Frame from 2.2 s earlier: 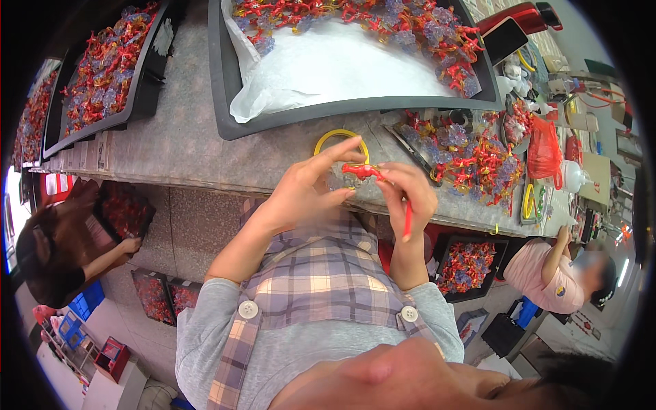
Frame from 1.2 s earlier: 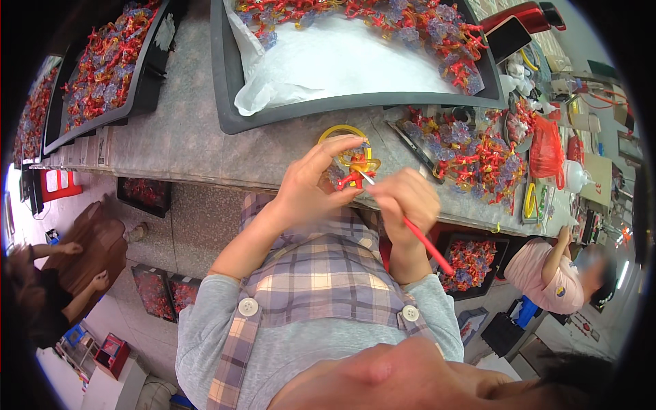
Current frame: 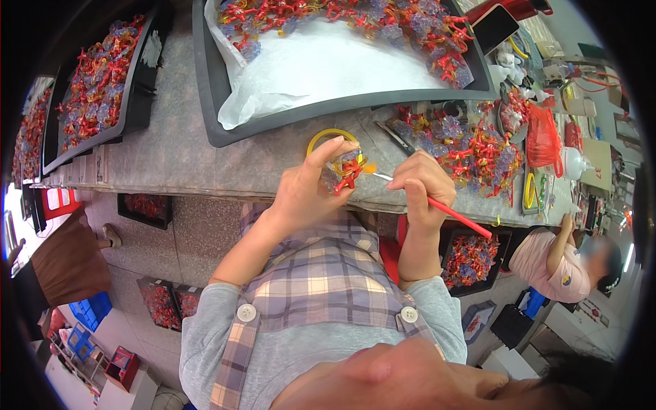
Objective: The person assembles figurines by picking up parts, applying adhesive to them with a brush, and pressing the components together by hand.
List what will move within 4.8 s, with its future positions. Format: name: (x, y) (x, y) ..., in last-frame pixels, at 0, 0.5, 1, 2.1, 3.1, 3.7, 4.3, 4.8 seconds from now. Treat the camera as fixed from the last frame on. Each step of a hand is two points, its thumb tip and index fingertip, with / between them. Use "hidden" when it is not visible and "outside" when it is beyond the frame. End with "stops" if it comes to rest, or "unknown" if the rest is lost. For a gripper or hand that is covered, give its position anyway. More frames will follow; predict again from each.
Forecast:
red figurine with translucent purple and amber parts: (346, 170) (347, 174) (358, 179) (351, 175) (343, 172) (347, 176) (361, 176) (343, 181)
red-handled brush: (427, 201) (432, 174) (393, 179) (401, 192) (420, 197) (421, 210) (416, 155) (426, 176)
left hand: (348, 186)/(336, 135) (346, 188)/(339, 139) (356, 195)/(354, 146) (348, 191)/(350, 146) (346, 175)/(350, 174) (349, 186)/(339, 174) (362, 187)/(351, 173) (343, 186)/(344, 183)
right hand: (399, 175)/(395, 184) (401, 149)/(400, 148) (371, 174)/(371, 148) (372, 181)/(374, 174) (389, 178)/(379, 180) (370, 187)/(372, 188) (382, 148)/(383, 165) (406, 150)/(388, 163)

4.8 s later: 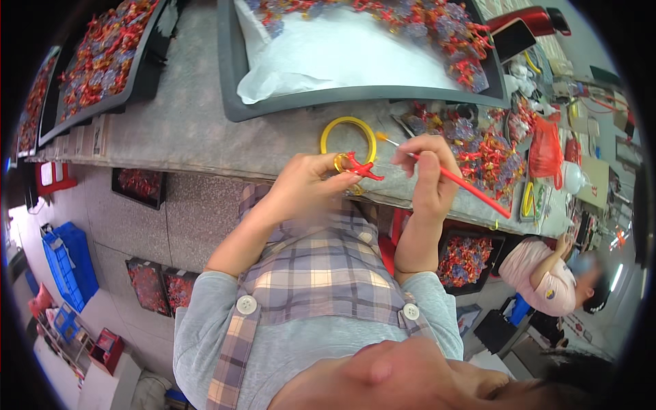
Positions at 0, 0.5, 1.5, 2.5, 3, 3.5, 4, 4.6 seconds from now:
red figurine with translucent purple and amber parts: (356, 170) (353, 166) (343, 163) (352, 159) (356, 160) (357, 160) (358, 164) (360, 171)
red-handled brush: (444, 172) (414, 174) (463, 174) (397, 191) (390, 195) (389, 197) (390, 198) (403, 203)
left hand: (356, 175)/(355, 173) (355, 181)/(351, 168) (345, 174)/(345, 161) (357, 171)/(343, 153) (353, 170)/(347, 157) (354, 170)/(346, 161) (355, 174)/(346, 164) (358, 180)/(350, 174)
right hand: (428, 146)/(407, 156) (382, 145)/(388, 155) (436, 143)/(435, 136) (374, 174)/(378, 138) (370, 172)/(376, 133) (374, 173)/(376, 137) (373, 178)/(374, 141) (380, 186)/(379, 150)

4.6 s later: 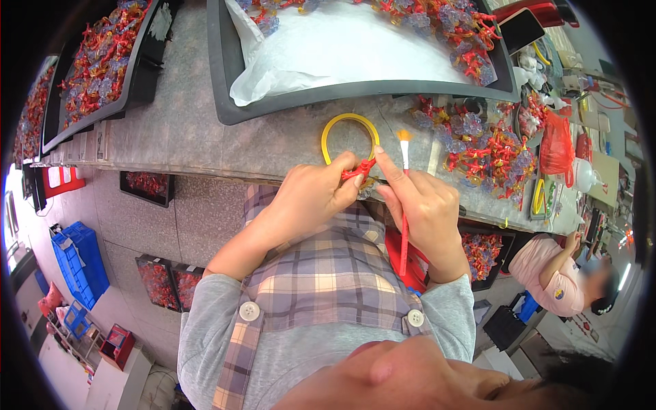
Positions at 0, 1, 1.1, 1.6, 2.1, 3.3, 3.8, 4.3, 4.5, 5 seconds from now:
red figurine with translucent purple and amber parts: (361, 170) (364, 182) (365, 183) (365, 182) (364, 178) (362, 177) (364, 173) (357, 195) (345, 180) (340, 171)
red-handled brush: (405, 203) (408, 206) (409, 206) (408, 207) (402, 203) (404, 200) (418, 187) (399, 180) (412, 171) (386, 196)
slim black metal hand tool: hidden (467, 204) (467, 204) (467, 206) (463, 207) (465, 203) (427, 189) (385, 176) hidden hidden
left hand: (359, 179)/(351, 173) (363, 189)/(358, 177) (364, 190)/(359, 178) (364, 189)/(360, 177) (362, 187)/(352, 177) (360, 186)/(354, 172) (360, 182)/(352, 172) (358, 189)/(366, 170) (356, 184)/(357, 147) (352, 189)/(334, 140)
right hand: (382, 185)/(379, 148) (384, 194)/(378, 168) (385, 195)/(378, 168) (384, 195)/(377, 168) (380, 191)/(377, 164) (381, 190)/(376, 163) (385, 174)/(389, 146) (360, 181)/(352, 172) (377, 169)/(375, 150) (358, 185)/(374, 186)

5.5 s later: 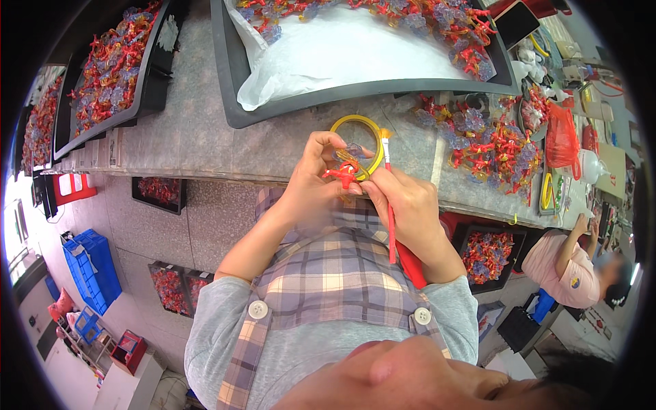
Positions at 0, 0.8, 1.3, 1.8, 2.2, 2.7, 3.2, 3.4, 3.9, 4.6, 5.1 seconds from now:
red figurine with translucent purple and amber parts: (347, 171) (350, 170) (350, 169) (350, 171) (347, 168) (351, 167) (351, 165) (354, 168) (355, 165) (363, 168) (360, 169)
red-handled brush: (391, 197) (393, 198) (396, 196) (392, 198) (422, 174) (430, 200) (428, 190) (435, 178) (423, 181) (467, 193) (423, 201)
left hand: (361, 186)/(341, 146) (360, 184)/(340, 145) (365, 189)/(343, 144) (363, 189)/(342, 145) (361, 186)/(342, 142) (368, 190)/(366, 137) (366, 188)/(367, 138) (364, 188)/(369, 138) (368, 189)/(372, 139) (371, 196)/(386, 148) (356, 188)/(388, 145)
right hand: (362, 185)/(380, 189) (366, 182)/(378, 186) (367, 184)/(385, 187) (365, 184)/(381, 188) (403, 151)/(407, 157) (375, 181)/(380, 183) (374, 155)/(382, 164) (375, 156)/(388, 162) (375, 153)/(383, 162) (449, 160)/(426, 173) (397, 169)/(393, 186)

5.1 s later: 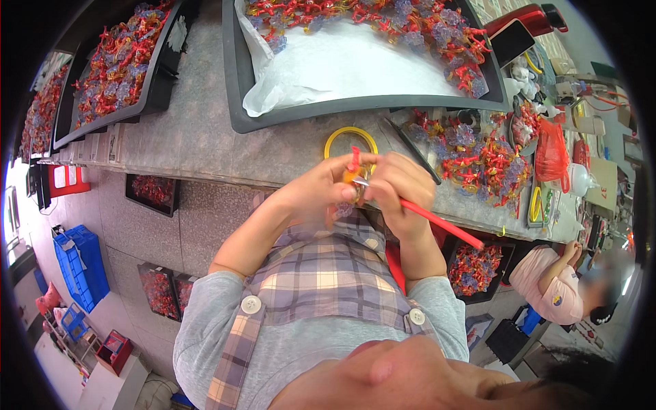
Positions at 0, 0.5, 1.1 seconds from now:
red-handled brush: (413, 208) (419, 174) (427, 197)
left hand: (349, 197)/(382, 157) (354, 192)/(376, 144) (364, 183)/(373, 150)
right hand: (389, 178)/(385, 194) (411, 150)/(414, 138) (419, 179)/(418, 150)

